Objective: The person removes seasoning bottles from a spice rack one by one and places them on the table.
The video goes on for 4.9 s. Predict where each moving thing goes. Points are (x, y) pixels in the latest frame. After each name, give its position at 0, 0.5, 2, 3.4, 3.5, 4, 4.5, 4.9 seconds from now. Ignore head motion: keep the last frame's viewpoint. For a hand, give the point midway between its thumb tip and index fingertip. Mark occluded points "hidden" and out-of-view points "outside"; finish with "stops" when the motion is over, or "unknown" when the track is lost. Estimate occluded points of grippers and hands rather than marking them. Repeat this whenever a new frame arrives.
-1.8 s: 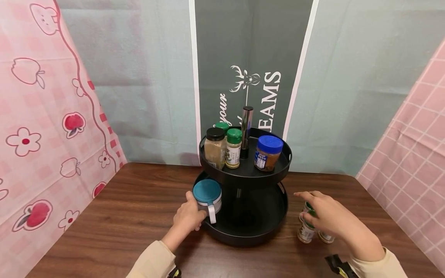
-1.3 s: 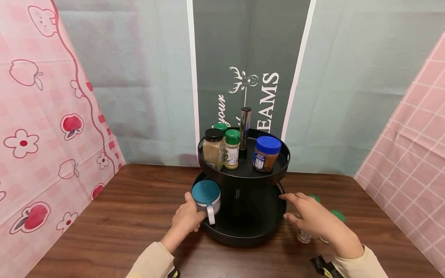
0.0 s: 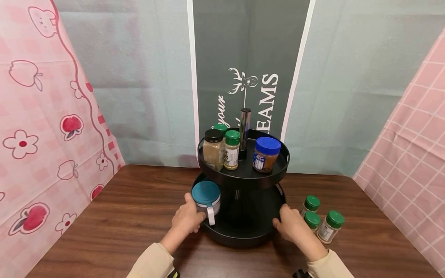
left hand: (200, 210) (201, 209) (201, 211) (217, 219) (216, 218) (213, 216) (210, 207) (209, 209)

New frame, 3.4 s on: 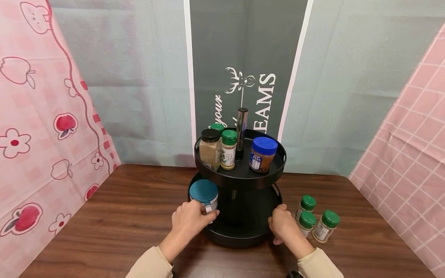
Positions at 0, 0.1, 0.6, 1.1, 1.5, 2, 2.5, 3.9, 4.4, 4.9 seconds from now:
clear seasoning pot with teal lid and white handle: (204, 197) (205, 197) (204, 195) (210, 194) (211, 196) (213, 195) (210, 191) (178, 187) (160, 188) (142, 193)
left hand: (214, 219) (213, 219) (210, 216) (206, 207) (206, 209) (207, 206) (200, 201) (168, 199) (150, 200) (133, 205)

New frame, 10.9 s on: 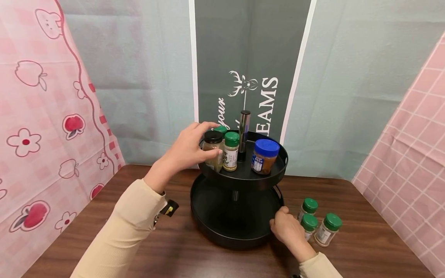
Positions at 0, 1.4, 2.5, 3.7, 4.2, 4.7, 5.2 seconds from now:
black-lidded jar of tan spice: (213, 151) (213, 148) (207, 140) (183, 152) (177, 159) (173, 166) (169, 175)
left hand: (223, 139) (221, 135) (216, 125) (190, 140) (186, 149) (181, 157) (179, 166)

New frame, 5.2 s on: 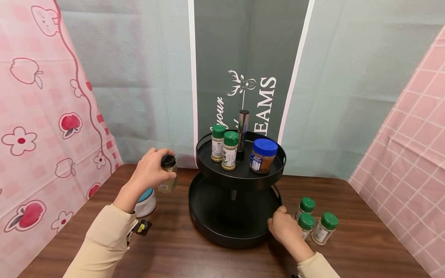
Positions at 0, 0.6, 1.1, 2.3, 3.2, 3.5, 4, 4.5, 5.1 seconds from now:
black-lidded jar of tan spice: (168, 175) (167, 182) (167, 188) (168, 194) stops
left hand: (178, 165) (175, 175) (173, 183) (174, 188) (176, 185) (175, 179) (177, 173) (184, 166) (191, 153)

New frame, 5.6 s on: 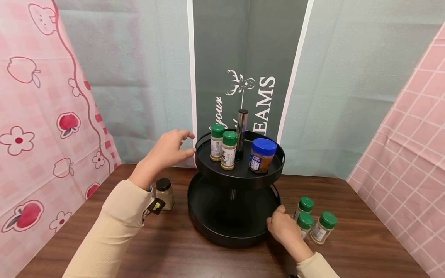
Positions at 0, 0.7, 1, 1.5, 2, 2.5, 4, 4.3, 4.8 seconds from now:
green-capped seasoning bottle: (216, 143) (216, 143) (216, 143) (216, 143) (217, 144) (216, 144) (210, 140) (205, 144) (186, 145)
left hand: (198, 144) (213, 133) (219, 132) (226, 132) (225, 133) (225, 133) (220, 127) (215, 130) (194, 131)

